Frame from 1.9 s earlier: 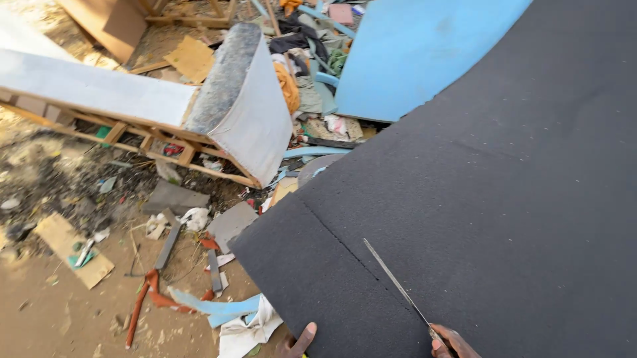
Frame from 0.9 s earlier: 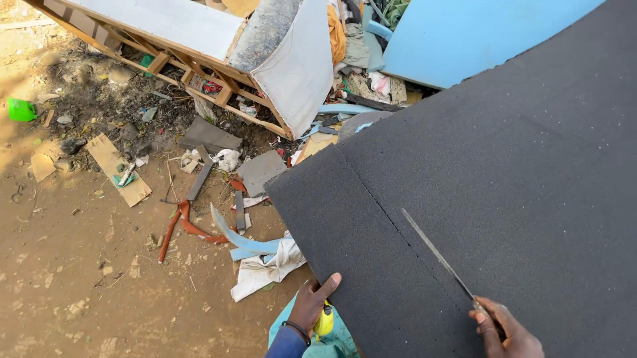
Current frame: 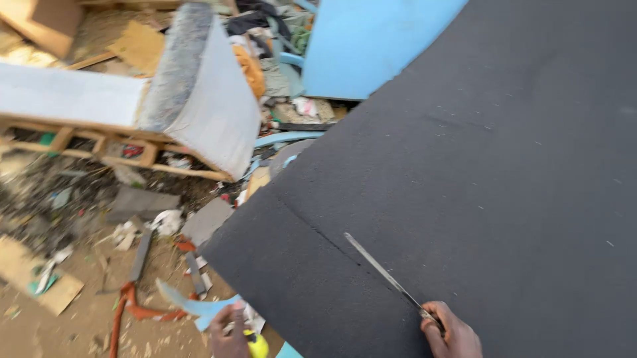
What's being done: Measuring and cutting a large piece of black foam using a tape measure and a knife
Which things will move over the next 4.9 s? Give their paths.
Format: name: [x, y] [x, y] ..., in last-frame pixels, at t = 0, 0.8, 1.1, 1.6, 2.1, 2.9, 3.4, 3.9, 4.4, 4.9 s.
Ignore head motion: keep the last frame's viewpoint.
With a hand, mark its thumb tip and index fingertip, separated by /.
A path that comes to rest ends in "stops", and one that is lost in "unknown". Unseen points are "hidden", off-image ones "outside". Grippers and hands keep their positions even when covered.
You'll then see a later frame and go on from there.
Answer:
long thin knife: [395, 283] [456, 232] [441, 243] [462, 253] [460, 254] [463, 252] [457, 263] [483, 274] [400, 259] [385, 270]
yellow tape measure: [257, 345] [296, 344] [330, 337] hidden hidden hidden [369, 310] [350, 294] [322, 320] [293, 348]
left hand: [238, 302]/[234, 307] [287, 288]/[297, 279] [341, 289]/[300, 272] [405, 292]/[370, 248] [405, 296]/[372, 251] [407, 296]/[374, 250] [390, 276]/[363, 245] [343, 254]/[343, 238] [383, 300]/[375, 277] [286, 306]/[255, 303]
right hand: [423, 316]/[420, 313] [453, 293]/[446, 286] [444, 274]/[438, 269] [454, 276]/[450, 283] [450, 280]/[451, 286] [458, 273]/[449, 279] [453, 275]/[445, 278] [470, 286]/[457, 270] [411, 290]/[410, 276] [419, 299]/[414, 283]

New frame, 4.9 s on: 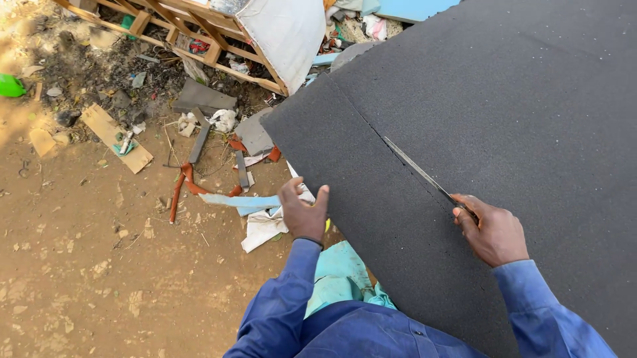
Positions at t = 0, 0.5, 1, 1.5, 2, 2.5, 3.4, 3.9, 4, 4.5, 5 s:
long thin knife: [430, 180] [435, 195] [444, 191] [428, 174] [437, 180] [437, 180] [463, 211] [514, 273] [499, 256] [550, 320] [560, 333]
yellow tape measure: [326, 225] [328, 242] [332, 239] [333, 240] [329, 236] [323, 236] [327, 249] [319, 250] [319, 251] [312, 253] [308, 249]
black foam strip: [398, 229] [398, 229] [398, 229] [398, 229] [413, 223] [407, 222] [400, 226] [407, 233] [409, 236] [407, 241] [416, 252]
left hand: [328, 190]/[301, 181] [338, 195]/[332, 197] [346, 206]/[343, 191] [343, 208]/[342, 193] [339, 205]/[336, 190] [341, 201]/[339, 192] [339, 218]/[337, 200] [333, 221]/[329, 201] [333, 222]/[328, 199] [326, 223]/[318, 200] [321, 218]/[316, 194]
right hand: [457, 210]/[456, 198] [460, 233]/[459, 217] [482, 235]/[479, 218] [455, 199]/[447, 188] [464, 204]/[455, 193] [470, 204]/[463, 192] [486, 235]/[479, 220] [560, 318]/[551, 300] [533, 291]/[525, 276] outside/[591, 348] outside

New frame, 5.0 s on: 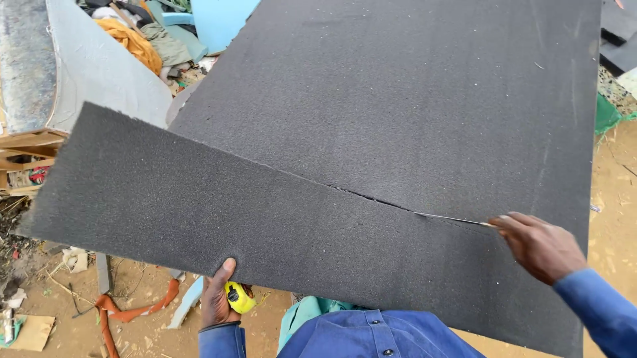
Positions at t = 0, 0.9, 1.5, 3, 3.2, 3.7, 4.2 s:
long thin knife: [460, 220] [451, 214] [474, 214] [507, 224] [529, 227] [548, 233] [533, 229]
yellow tape measure: [239, 297] [329, 317] [328, 320] [401, 334] [400, 338] [400, 340] [388, 339]
black foam strip: [304, 239] [339, 240] [327, 241] [365, 253] [385, 261] [372, 259] [373, 254]
left hand: [230, 262]/[217, 244] [331, 282]/[316, 265] [332, 286]/[317, 273] [403, 297]/[369, 280] [402, 296]/[364, 284] [403, 301]/[368, 281] [391, 300]/[360, 278]
right hand: [498, 233]/[487, 222] [488, 228]/[478, 217] [525, 229]/[507, 218] [545, 233]/[526, 222] [572, 237]/[555, 227] [591, 245]/[572, 233] [567, 239]/[550, 226]

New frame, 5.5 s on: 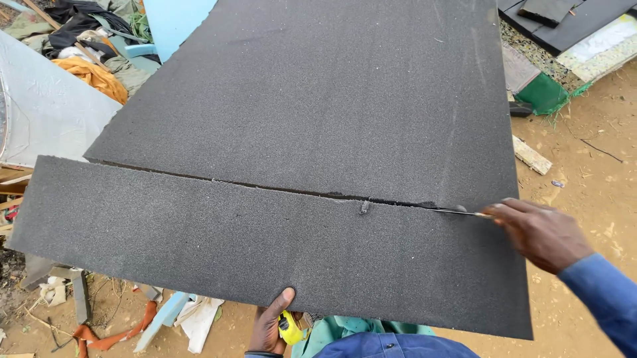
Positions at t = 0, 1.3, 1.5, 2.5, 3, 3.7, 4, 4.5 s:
long thin knife: [466, 213] [537, 221] [493, 218] [433, 221] [398, 224] [354, 251] [300, 270] [289, 269]
yellow tape measure: [290, 328] [279, 326] [277, 321] hidden hidden outside outside outside
black foam strip: [274, 249] [251, 245] [252, 247] [218, 298] [199, 326] [237, 332] [272, 354] [300, 340]
left hand: [289, 292]/[278, 273] [278, 288]/[263, 275] [277, 290]/[263, 280] unknown
right hand: [499, 222]/[486, 211] [577, 225]/[563, 218] [510, 224]/[496, 214] unknown

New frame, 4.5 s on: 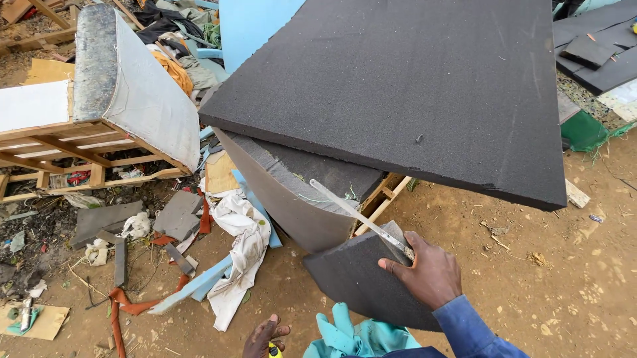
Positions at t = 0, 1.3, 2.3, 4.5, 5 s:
long thin knife: [363, 219] [230, 218] outside hidden hidden
yellow tape measure: [274, 351] [237, 354] [85, 233] hidden [285, 145]
black foam strip: [368, 281] [241, 242] [58, 124] [77, 46] [77, 46]
left hand: [274, 312]/[280, 320] [222, 318]/[232, 322] [86, 200]/[79, 205] [187, 198]/[194, 201] [291, 102]/[310, 98]
right hand: [381, 262]/[405, 243] [257, 237]/[264, 204] [39, 74]/[25, 43] unknown

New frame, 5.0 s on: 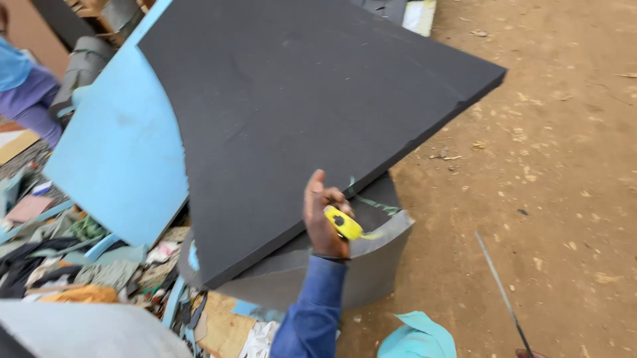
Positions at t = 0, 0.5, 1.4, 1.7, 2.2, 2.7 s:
long thin knife: hidden [561, 183] [604, 31] [583, 5] outside outside
yellow tape measure: [342, 223] [526, 207] [607, 37] [583, 7] outside outside
left hand: [317, 187]/[320, 173] [535, 168]/[530, 170] [593, 13]/[588, 21] outside outside outside

